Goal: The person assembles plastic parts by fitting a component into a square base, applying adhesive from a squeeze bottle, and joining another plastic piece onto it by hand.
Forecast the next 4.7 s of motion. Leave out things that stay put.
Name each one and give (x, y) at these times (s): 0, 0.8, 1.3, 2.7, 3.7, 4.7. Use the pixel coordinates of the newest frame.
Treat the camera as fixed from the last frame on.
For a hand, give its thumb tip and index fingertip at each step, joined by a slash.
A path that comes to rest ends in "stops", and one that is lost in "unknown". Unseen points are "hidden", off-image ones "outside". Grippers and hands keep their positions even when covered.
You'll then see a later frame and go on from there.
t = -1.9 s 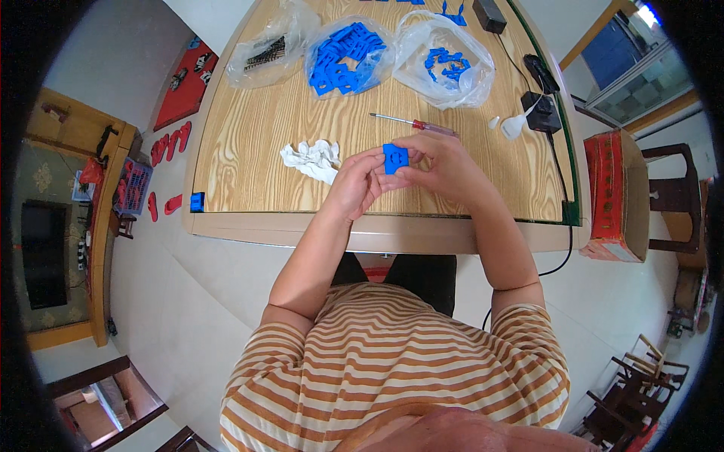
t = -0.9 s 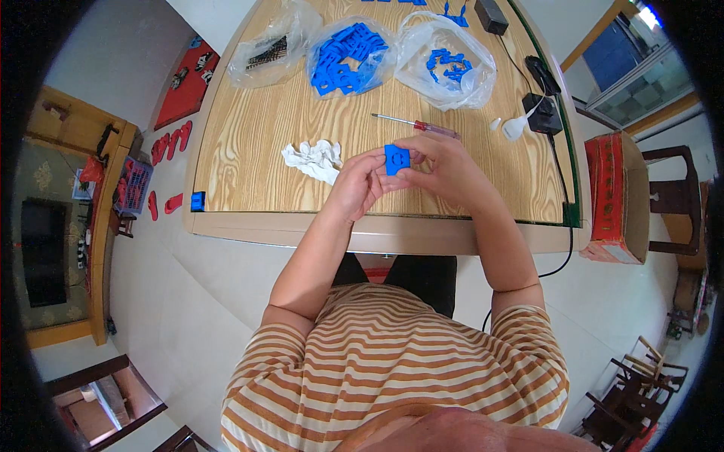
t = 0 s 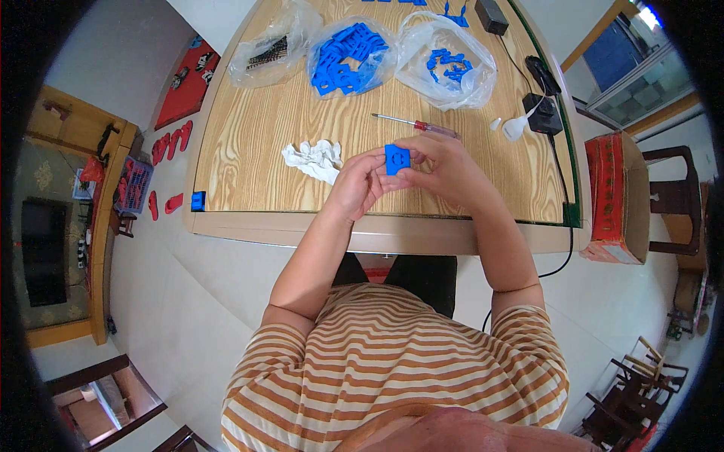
right hand: (406, 175)/(401, 145) (407, 173)/(401, 144) (406, 175)/(401, 145) (404, 177)/(398, 148) (403, 171)/(401, 146) (402, 166)/(411, 167)

